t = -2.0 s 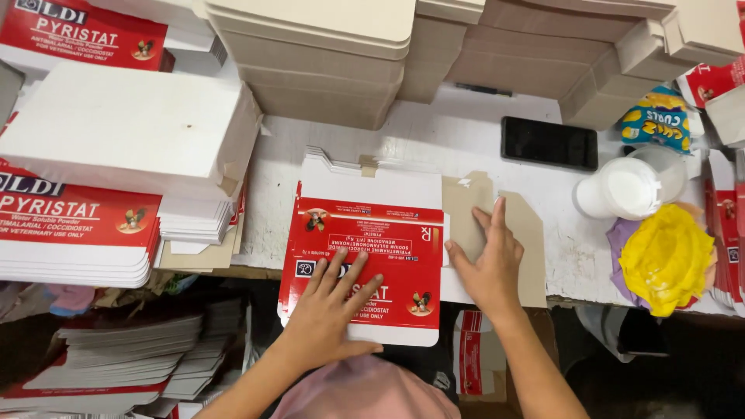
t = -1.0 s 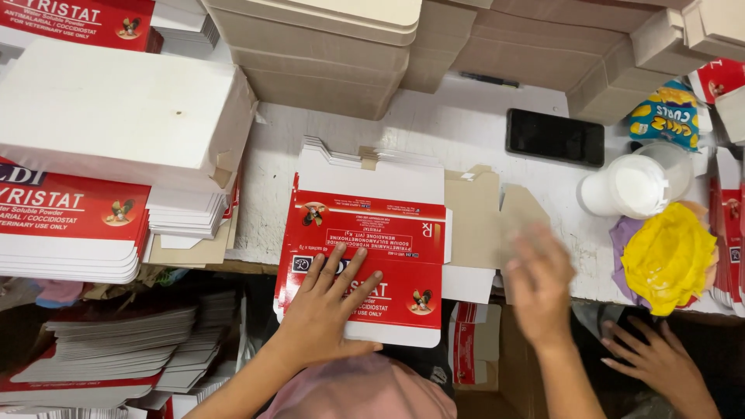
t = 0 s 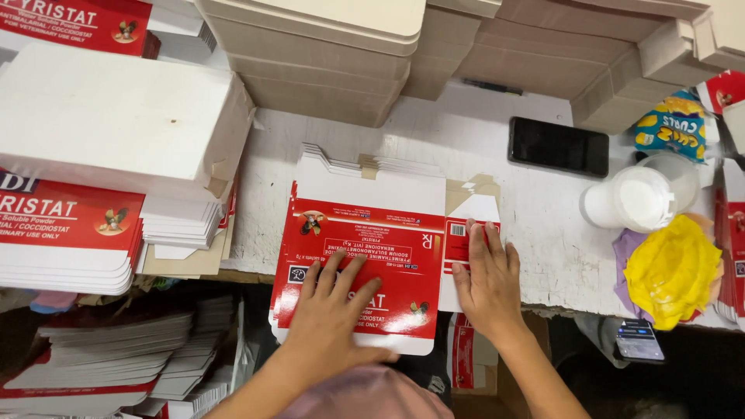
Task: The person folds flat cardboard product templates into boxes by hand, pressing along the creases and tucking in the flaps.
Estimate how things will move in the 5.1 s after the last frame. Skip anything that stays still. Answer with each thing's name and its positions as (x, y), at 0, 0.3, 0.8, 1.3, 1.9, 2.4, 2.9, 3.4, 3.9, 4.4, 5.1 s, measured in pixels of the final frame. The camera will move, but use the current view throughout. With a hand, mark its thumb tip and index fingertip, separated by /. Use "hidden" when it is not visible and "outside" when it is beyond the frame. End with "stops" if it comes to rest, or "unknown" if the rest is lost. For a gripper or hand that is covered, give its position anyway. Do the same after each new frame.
red and white Pyristat carton template: hidden hidden outside (360, 63) (317, 239) (320, 244) (387, 264) stops
left hand: (396, 349)/(384, 273) (449, 278)/(451, 233) (450, 280)/(452, 235) (447, 281)/(444, 234) (450, 283)/(444, 265) (372, 275)/(370, 239) (365, 276)/(354, 225) (367, 275)/(355, 223) (375, 319)/(366, 254) (370, 356)/(379, 288) (371, 360)/(373, 286)
right hand: (457, 265)/(477, 224) (456, 264)/(481, 219) outside (471, 149)/(470, 107) (453, 259)/(478, 215) (449, 259)/(487, 221) (459, 256)/(500, 214) (454, 257)/(499, 215) (452, 258)/(500, 217) (610, 226)/(655, 200) (626, 239)/(641, 220)

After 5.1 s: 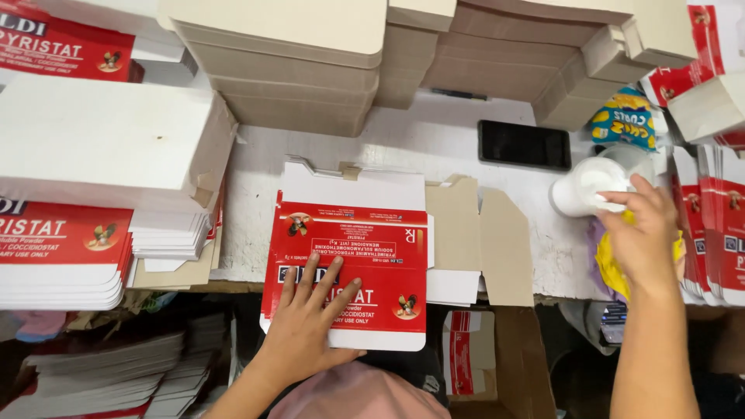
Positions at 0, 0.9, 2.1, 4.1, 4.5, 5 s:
left hand: (361, 350)/(356, 279) (364, 351)/(355, 279) (356, 347)/(352, 277) (424, 267)/(421, 225) (425, 271)/(419, 243) (396, 258)/(393, 246)
right hand: (586, 215)/(597, 197) (444, 232)/(432, 217) (438, 255)/(457, 215) unknown

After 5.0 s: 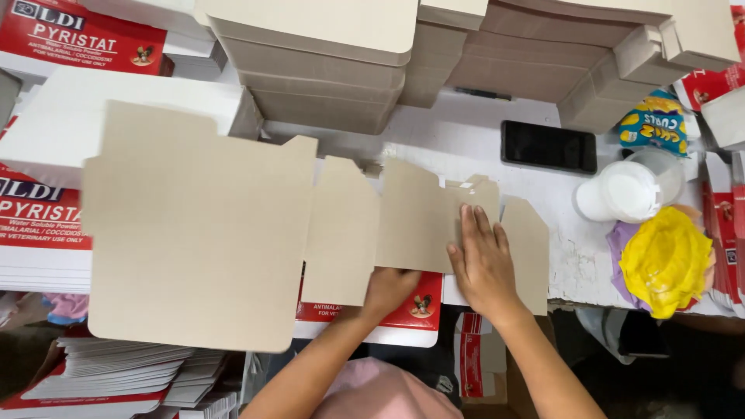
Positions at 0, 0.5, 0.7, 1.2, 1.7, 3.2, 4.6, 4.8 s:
red and white Pyristat carton template: (326, 230) (393, 250) (392, 258) (393, 259) (391, 257) stops
left hand: (419, 260)/(416, 247) (361, 264)/(351, 215) (375, 271)/(366, 225) (376, 273)/(365, 223) (373, 350)/(376, 272) stops
right hand: (450, 246)/(468, 206) (458, 239)/(488, 196) (455, 240)/(489, 196) (452, 244)/(486, 197) (451, 246)/(488, 196) (473, 251)/(458, 233) (461, 257)/(478, 219) (462, 256)/(479, 219)

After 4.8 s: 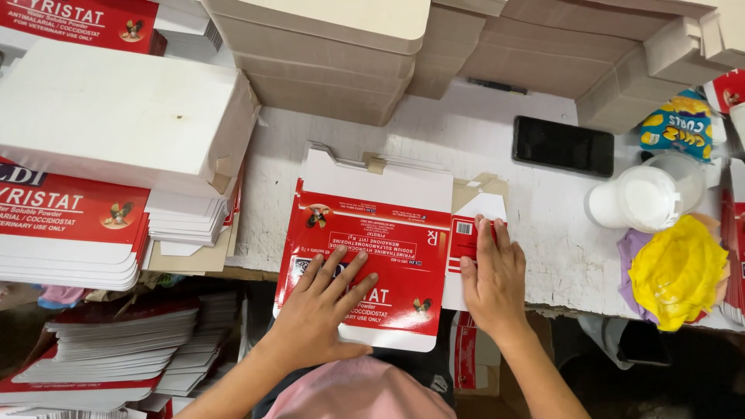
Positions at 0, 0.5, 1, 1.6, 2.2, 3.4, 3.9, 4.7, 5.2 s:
red and white Pyristat carton template: hidden hidden hidden hidden hidden hidden (301, 227) (327, 231) (391, 256)
left hand: (368, 351)/(373, 274) (366, 351)/(373, 276) (360, 299)/(344, 230) (353, 274)/(330, 212) (353, 271)/(330, 210) (445, 265)/(448, 224) (449, 266)/(444, 239) (389, 259)/(387, 234) (360, 263)/(347, 209)

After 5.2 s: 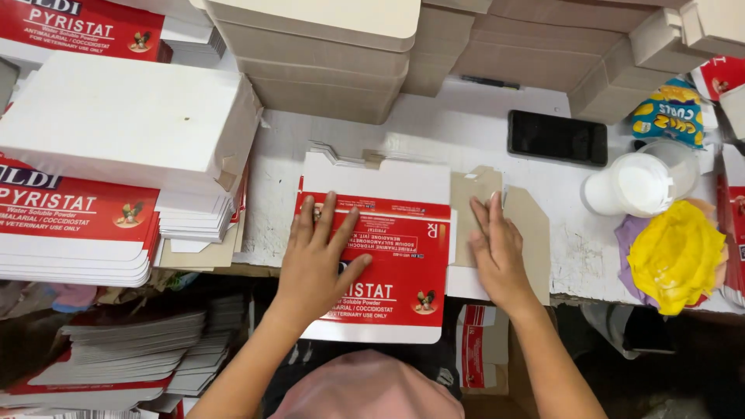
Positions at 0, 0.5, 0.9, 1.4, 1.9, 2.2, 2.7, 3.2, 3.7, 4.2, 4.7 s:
left hand: (366, 257)/(352, 206) (368, 258)/(351, 208) (384, 342)/(381, 265) (381, 351)/(383, 271) (384, 354)/(382, 273) (384, 352)/(381, 273) (386, 352)/(381, 274) (388, 349)/(380, 272) (380, 349)/(382, 273) stops
right hand: (468, 232)/(498, 189) (455, 241)/(491, 192) (456, 240)/(500, 189) (597, 210)/(630, 194) (611, 218)/(634, 196) (568, 241)/(555, 221) (469, 235)/(459, 224) (475, 274)/(456, 259) (571, 263)/(569, 215) (463, 252)/(483, 212) (462, 250)/(483, 211)

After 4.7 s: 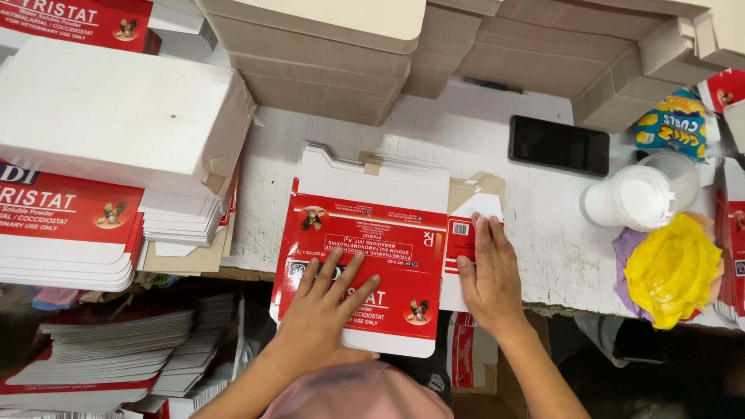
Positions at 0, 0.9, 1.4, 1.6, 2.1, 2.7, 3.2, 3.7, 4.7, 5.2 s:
red and white Pyristat carton template: (384, 256) (362, 274) (362, 274) (362, 274) hidden hidden hidden hidden hidden hidden
red and white Pyristat carton template: hidden outside (381, 83) (335, 138) (314, 245) (325, 249) (305, 247) (394, 258) (395, 257) (393, 251)
left hand: (374, 357)/(376, 277) (456, 276)/(457, 231) (455, 278)/(456, 231) (452, 277)/(450, 239) (453, 283)/(443, 258) (438, 355)/(425, 299) (208, 361)/(214, 329) (349, 286)/(327, 230) (347, 278)/(332, 224) (368, 353)/(376, 278)
right hand: (461, 258)/(483, 218) (490, 80)/(520, 4) unknown

